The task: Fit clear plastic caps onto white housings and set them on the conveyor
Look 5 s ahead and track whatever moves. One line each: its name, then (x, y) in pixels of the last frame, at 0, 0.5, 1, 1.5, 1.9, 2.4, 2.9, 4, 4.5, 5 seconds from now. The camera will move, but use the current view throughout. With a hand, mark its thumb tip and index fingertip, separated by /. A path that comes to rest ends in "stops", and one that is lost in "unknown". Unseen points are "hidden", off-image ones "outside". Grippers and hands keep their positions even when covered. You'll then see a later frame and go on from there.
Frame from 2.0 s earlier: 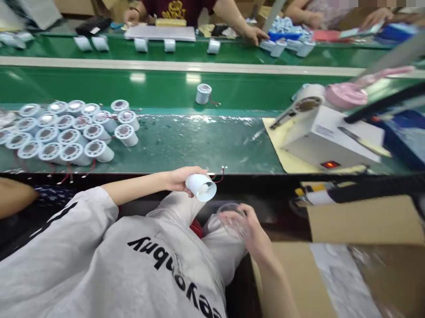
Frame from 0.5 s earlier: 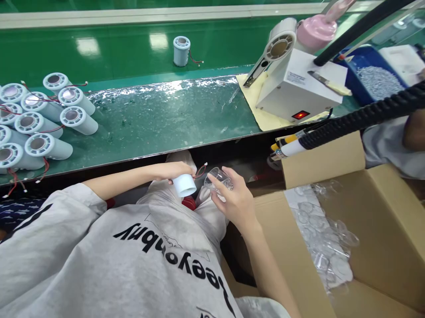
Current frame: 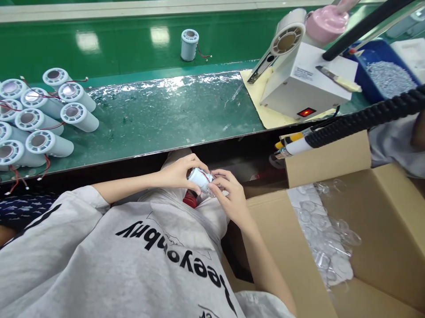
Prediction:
white cylindrical housing with wires: (199, 180) (207, 182) (209, 189) (210, 189) (210, 190) (210, 191) (212, 191) (153, 42) (160, 47) (160, 47)
clear plastic cap: (212, 184) (218, 189) (224, 193) (225, 194) (224, 194) (224, 195) (222, 194) (155, 46) (161, 52) (161, 52)
white cylindrical housing with wires: hidden hidden hidden (83, 135) (83, 135) (83, 135) (83, 135) hidden (66, 140) (51, 123)
left hand: (204, 193)/(210, 176) (205, 194)/(216, 172) (204, 203)/(220, 177) (201, 205)/(222, 179) (201, 206)/(222, 180) (202, 203)/(222, 181) (200, 210)/(224, 177) (162, 53)/(152, 37) (82, 150)/(93, 136) (86, 112)/(102, 121)
right hand: (207, 186)/(209, 192) (210, 197)/(213, 184) (214, 203)/(220, 183) (223, 194)/(221, 182) (229, 182)/(216, 188) (228, 176)/(200, 194) (219, 206)/(220, 182) unknown

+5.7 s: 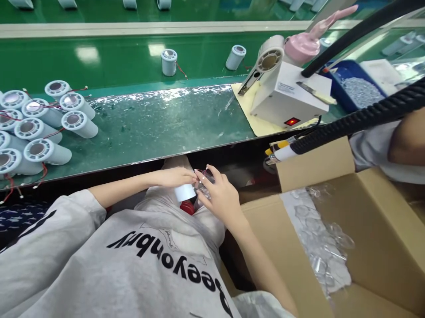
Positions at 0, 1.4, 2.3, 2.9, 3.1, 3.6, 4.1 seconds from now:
white cylindrical housing with wires: (185, 191) (198, 189) (200, 192) (202, 192) (214, 181) (258, 168) (238, 189)
clear plastic cap: (205, 183) (214, 194) (214, 198) (214, 197) (223, 188) (260, 176) (249, 198)
left hand: (196, 183)/(195, 190) (193, 207)/(212, 180) (192, 209)/(212, 183) (192, 208)/(212, 180) (206, 194)/(224, 168) (251, 175)/(259, 162) (227, 201)/(241, 177)
right hand: (199, 190)/(195, 174) (203, 203)/(210, 185) (216, 186)/(209, 188) (213, 175)/(195, 196) (221, 170)/(206, 183) (252, 166)/(240, 170) (258, 192)/(227, 185)

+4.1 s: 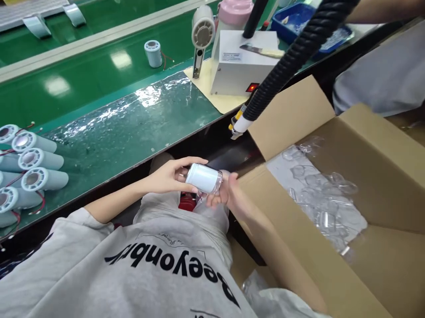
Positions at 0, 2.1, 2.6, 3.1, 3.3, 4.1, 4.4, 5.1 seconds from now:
white cylindrical housing with wires: (203, 178) (92, 71) stops
clear plastic cap: (217, 183) (96, 76) stops
white cylindrical housing with wires: hidden (47, 139) (52, 140) (36, 101) (130, 160) (176, 184) (172, 187) (172, 195)
clear plastic cap: hidden hidden hidden (251, 172) (178, 181) (183, 183) (182, 190) (183, 195)
left hand: (198, 193)/(209, 164) (61, 121)/(63, 116) (55, 150)/(58, 130) (41, 101)/(44, 94) (134, 139)/(140, 156) (179, 199)/(187, 172) (176, 200)/(186, 170) (174, 214)/(187, 179)

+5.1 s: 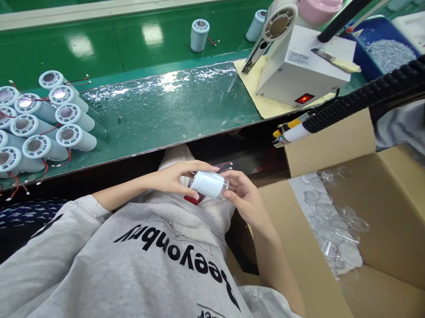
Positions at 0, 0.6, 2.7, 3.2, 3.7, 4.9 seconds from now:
white cylindrical housing with wires: (208, 184) (208, 186) hidden (191, 36) stops
clear plastic cap: (223, 187) (222, 190) hidden (190, 42) stops
white cylindrical housing with wires: (76, 137) (76, 137) hidden (80, 146) (118, 148) (206, 177)
right hand: (221, 191)/(220, 176) (227, 174)/(215, 182) (337, 227)/(340, 229) unknown

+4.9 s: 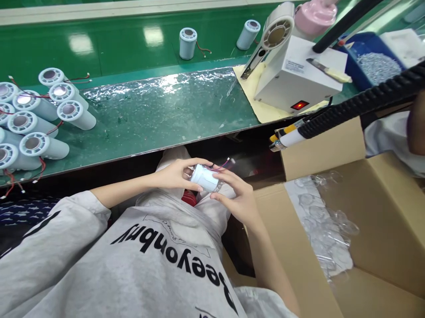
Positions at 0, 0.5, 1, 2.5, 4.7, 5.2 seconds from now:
white cylindrical housing with wires: (205, 178) (208, 183) (259, 156) (236, 175) hidden hidden
clear plastic cap: (218, 184) (223, 189) (267, 166) (253, 186) (198, 194) (205, 187)
white cylindrical housing with wires: hidden hidden hidden hidden (85, 145) (94, 145)
left hand: (205, 194)/(215, 167) (204, 200)/(222, 168) (257, 165)/(265, 149) (233, 190)/(242, 165) unknown
right hand: (210, 192)/(213, 180) (217, 193)/(220, 180) (267, 169)/(266, 162) (246, 194)/(256, 180) (203, 190)/(203, 190) (214, 176)/(206, 190)

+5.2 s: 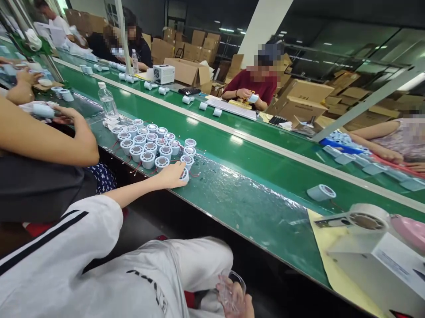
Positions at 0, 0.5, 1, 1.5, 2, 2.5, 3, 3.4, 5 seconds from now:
clear plastic cap: (230, 290) (245, 265) (249, 286) (249, 295) (253, 300) (250, 305) (250, 306) (246, 294) (260, 165)
white cylindrical housing with wires: (183, 176) (208, 257) (230, 270) (235, 276) (237, 282) (236, 286) (236, 289) (236, 278) (262, 163)
left hand: (185, 183)/(184, 172) (228, 262)/(220, 263) (222, 285)/(245, 270) (225, 291)/(253, 272) (223, 296)/(255, 280) (221, 296)/(255, 284) (222, 296)/(252, 285) (229, 288)/(248, 269) (220, 161)/(212, 155)
right hand: (248, 288)/(229, 295) (235, 268)/(231, 252) (252, 281)/(247, 292) (233, 299)/(250, 276) (246, 304)/(249, 283) (259, 295)/(242, 286) (264, 288)/(224, 289) (237, 299)/(245, 285) unknown

